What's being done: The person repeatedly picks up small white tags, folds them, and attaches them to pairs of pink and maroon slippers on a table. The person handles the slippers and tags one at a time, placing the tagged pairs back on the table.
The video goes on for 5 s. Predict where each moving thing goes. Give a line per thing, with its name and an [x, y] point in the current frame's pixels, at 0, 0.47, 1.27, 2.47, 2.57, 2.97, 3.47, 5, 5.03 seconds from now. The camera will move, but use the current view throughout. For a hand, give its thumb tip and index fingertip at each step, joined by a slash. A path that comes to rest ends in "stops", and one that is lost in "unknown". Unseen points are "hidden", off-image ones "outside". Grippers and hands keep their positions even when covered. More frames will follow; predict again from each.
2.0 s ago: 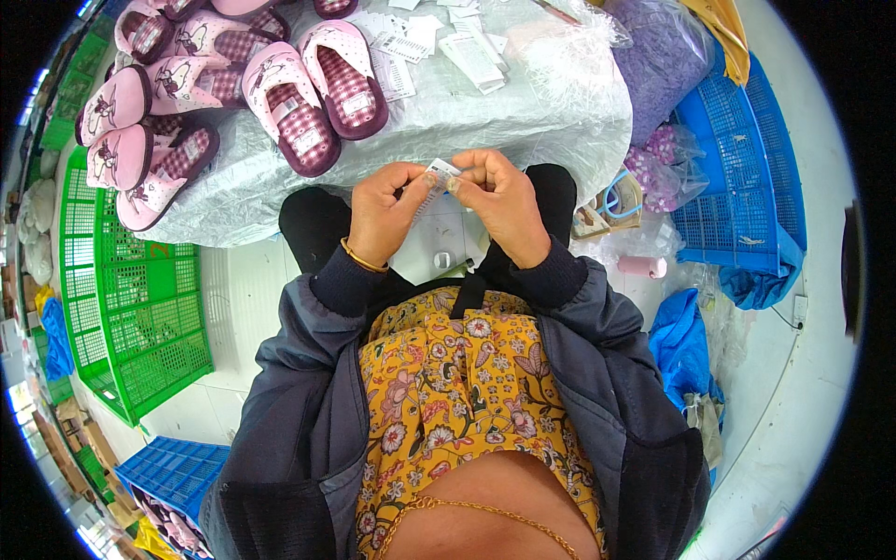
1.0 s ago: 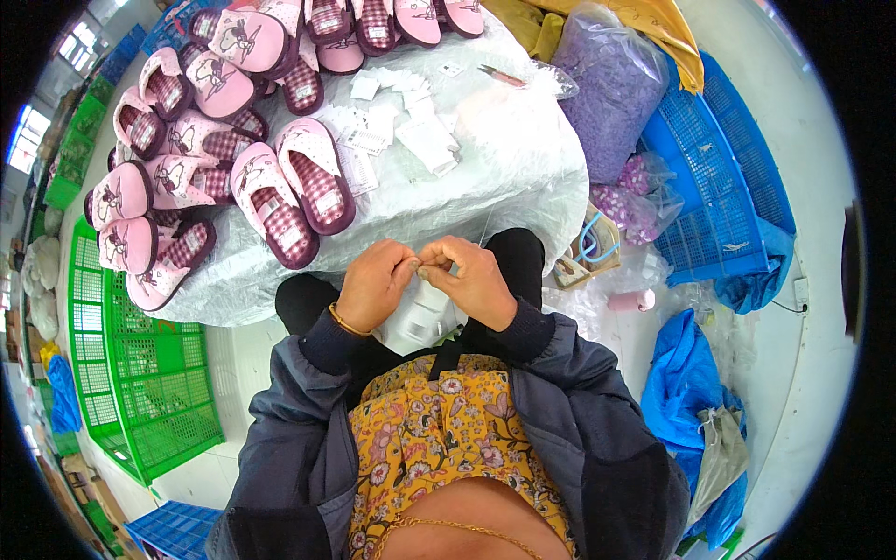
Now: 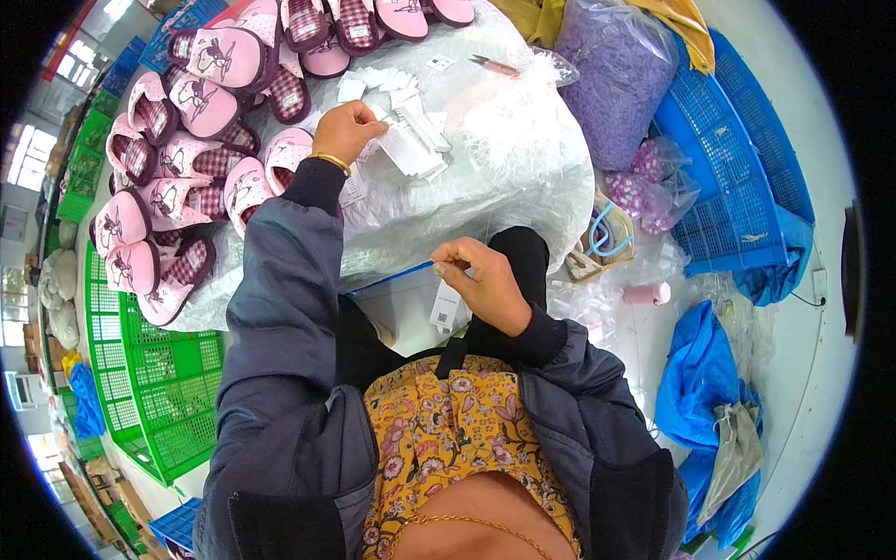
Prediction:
pair of pink and maroon slippers: [269, 179] [269, 179] [269, 179] [269, 179] [280, 220] [309, 214] [316, 206] stops
bunch of white tags with QR code: [445, 308] [450, 311] [404, 288] [375, 303] [372, 304] [346, 313] [389, 275] stops
small white tag: [384, 129] [365, 136] [408, 209] hidden hidden hidden hidden hidden hidden
needle with white thread: [435, 262] [427, 271] [401, 217] [371, 283] [367, 284] [334, 206] [335, 174] stops
left hand: [385, 126]/[371, 129] [367, 128]/[360, 136] [389, 221]/[387, 214] [264, 196]/[278, 178] [276, 187]/[282, 179] [309, 186]/[317, 165] [320, 171]/[318, 168] stops
right hand: [440, 269]/[441, 261] [431, 277]/[431, 267] [404, 222]/[412, 203] [378, 291]/[379, 285] [376, 295]/[374, 289] [344, 209]/[337, 204] [338, 178]/[344, 167] stops

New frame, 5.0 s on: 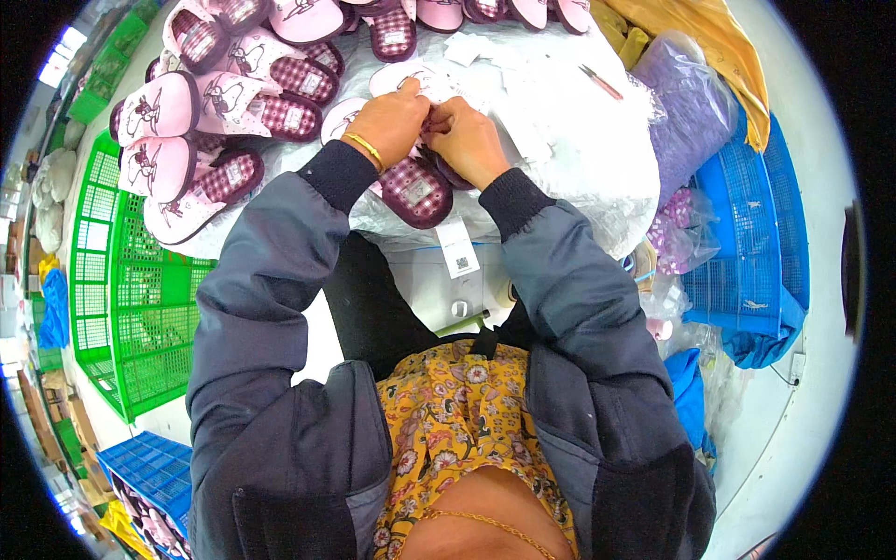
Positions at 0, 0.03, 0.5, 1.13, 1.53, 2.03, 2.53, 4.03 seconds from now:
bunch of white tags with QR code: [456, 246] [457, 246] [462, 241] [457, 236] [458, 238] [461, 236] [458, 233] [456, 154]
needle with white thread: [426, 130] [425, 129] [421, 132] [419, 136] [415, 152] [416, 150] [420, 153] [454, 180]
left hand: [413, 117]/[417, 112] [412, 117]/[416, 112] [414, 112]/[419, 106] [386, 151]/[393, 138] [391, 154]/[401, 139] [392, 154]/[403, 141] [392, 137]/[396, 132] [397, 153]/[396, 147]
right hand: [427, 133]/[439, 119] [426, 133]/[438, 120] [423, 132]/[436, 121] [427, 141]/[425, 135] [424, 159]/[425, 140] [423, 154]/[427, 134] [427, 156]/[437, 138] [458, 189]/[465, 167]

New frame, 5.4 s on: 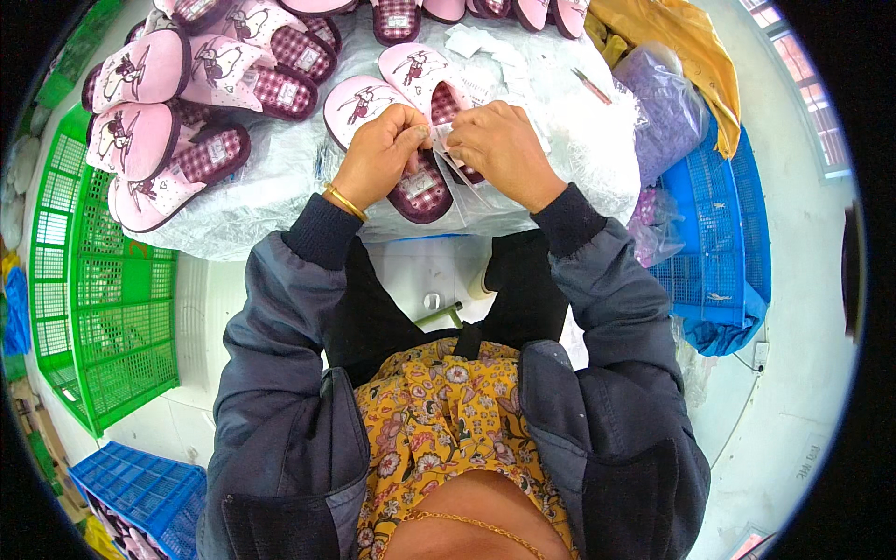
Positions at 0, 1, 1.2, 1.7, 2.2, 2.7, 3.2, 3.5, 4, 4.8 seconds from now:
bunch of white tags with QR code: [451, 157] [459, 184] [454, 170] [459, 181] [452, 179] [453, 180] [452, 179] [450, 179] [451, 180] [451, 171]
left hand: [421, 131]/[424, 134] [433, 135]/[434, 135] [430, 125]/[431, 127] [435, 131]/[437, 127] [437, 128]/[431, 118] [435, 128]/[429, 119] [435, 127]/[428, 117] [434, 125]/[427, 117] [433, 126]/[429, 120] [348, 123]/[345, 117]
right hand: [458, 151]/[459, 143] [465, 131]/[463, 134] [462, 136]/[464, 134] [457, 132]/[454, 131] [454, 126]/[446, 127] [458, 128]/[450, 128] [456, 124]/[447, 126] [453, 126]/[444, 130] [443, 136]/[441, 137] [429, 127]/[446, 84]

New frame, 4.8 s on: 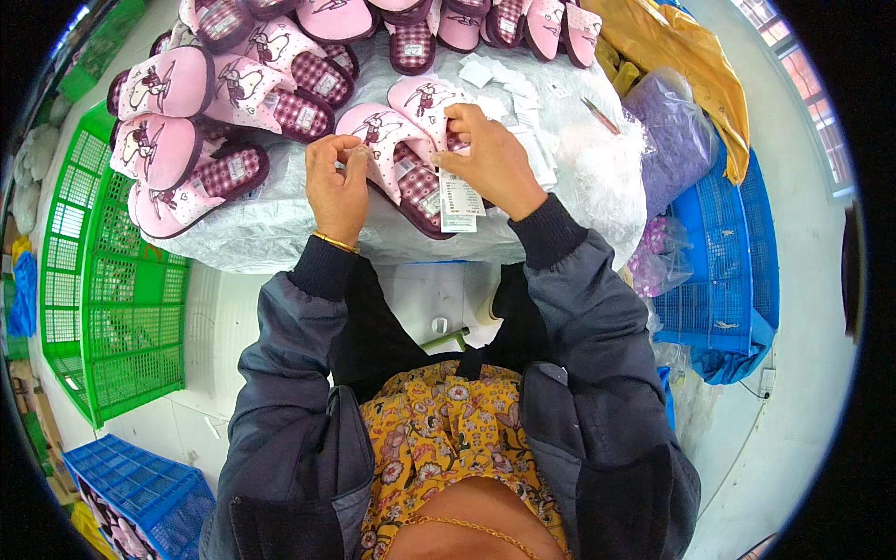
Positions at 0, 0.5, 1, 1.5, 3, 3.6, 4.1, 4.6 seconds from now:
pair of pink and maroon slippers: [414, 151] [414, 153] outside hidden hidden hidden hidden hidden
pair of pink and maroon slippers: [353, 17] [353, 17] [353, 17] outside [414, 151] [404, 146] [396, 149] [396, 149]
bunch of white tags with QR code: [458, 200] [470, 215] outside hidden hidden hidden hidden hidden
pale pink card tag: hidden hidden hidden hidden hidden hidden [497, 97] [517, 150]
left hand: [360, 151]/[357, 145] [332, 153]/[332, 150] [347, 156]/[345, 151] outside [379, 138]/[386, 128] [410, 151]/[380, 135] [409, 162]/[380, 143] [504, 178]/[513, 137]

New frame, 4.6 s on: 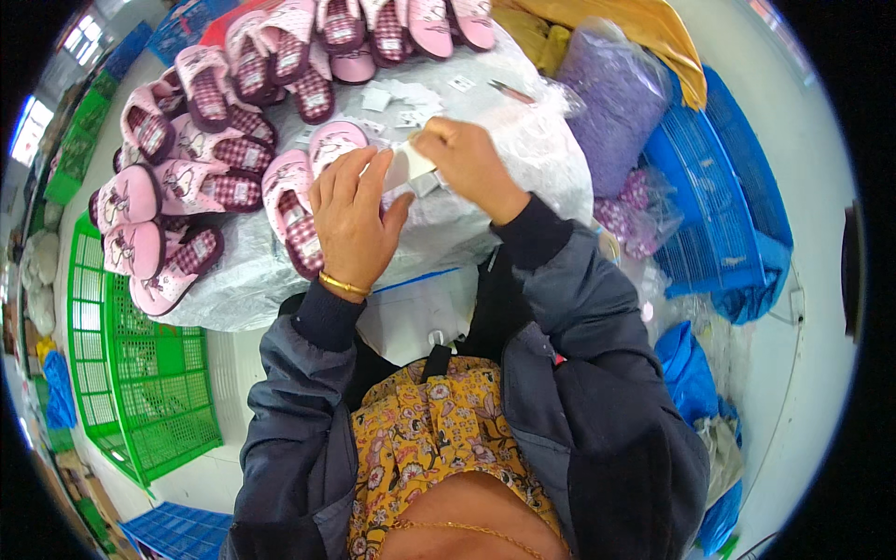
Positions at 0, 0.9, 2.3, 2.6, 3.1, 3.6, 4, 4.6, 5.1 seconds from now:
pale pink card tag: [409, 162] [449, 183] [514, 211] [504, 233] [482, 214] [486, 217] [485, 216] [475, 216] [473, 217]
needle with white thread: hidden hidden [538, 232] [523, 238] [492, 262] [494, 260] [494, 258] [490, 252] [491, 251]
left hand: [398, 193]/[384, 156] [455, 173]/[453, 181] [508, 216]/[512, 217] [497, 239]/[501, 238] [475, 211]/[489, 202] [481, 216]/[495, 206] [476, 215]/[494, 202] [465, 217]/[482, 202] [468, 224]/[486, 211]
right hand: [419, 135]/[432, 145] [497, 251]/[493, 235] [536, 247]/[523, 257] [526, 245]/[515, 264] [496, 269]/[489, 289] [498, 265]/[493, 286] [499, 262]/[494, 282] [493, 258]/[484, 275] [495, 254]/[483, 268]

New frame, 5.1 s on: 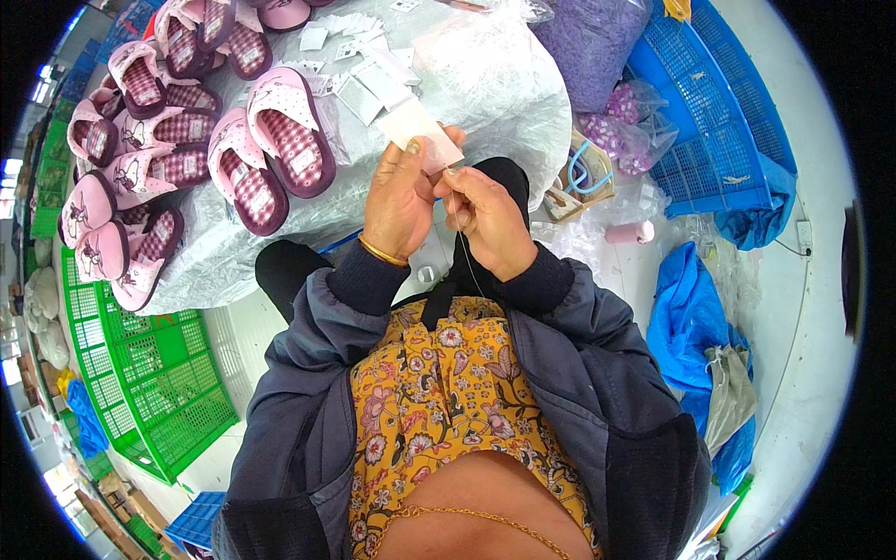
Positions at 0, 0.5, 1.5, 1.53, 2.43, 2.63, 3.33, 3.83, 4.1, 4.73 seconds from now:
pale pink card tag: [420, 136] [422, 169] [425, 235] [417, 225] [434, 188] [442, 197] [428, 178] hidden hidden hidden
long white barcode label: hidden hidden hidden hidden hidden [335, 57] [347, 128] [379, 146] [381, 165] [394, 182]
needle with white thread: [448, 171] [462, 190] [435, 190] [450, 179] [441, 152] [437, 157] [403, 119] [395, 143] [400, 163] [412, 170]
left hand: [413, 144]/[434, 127] [364, 197]/[458, 201] [417, 195]/[417, 191] [413, 188]/[412, 184] [312, 96]/[323, 79] [322, 67]/[320, 59] [290, 55]/[292, 65] [379, 171]/[376, 162] [373, 193]/[375, 178] [391, 203]/[380, 172]
right hand: [453, 174]/[442, 191] [455, 204]/[444, 194] [445, 210]/[439, 191] [449, 196]/[444, 174] [441, 163]/[439, 154] [440, 169]/[437, 161] [407, 126]/[407, 115] [395, 147]/[396, 136] [408, 160]/[406, 147] [416, 172]/[417, 161]

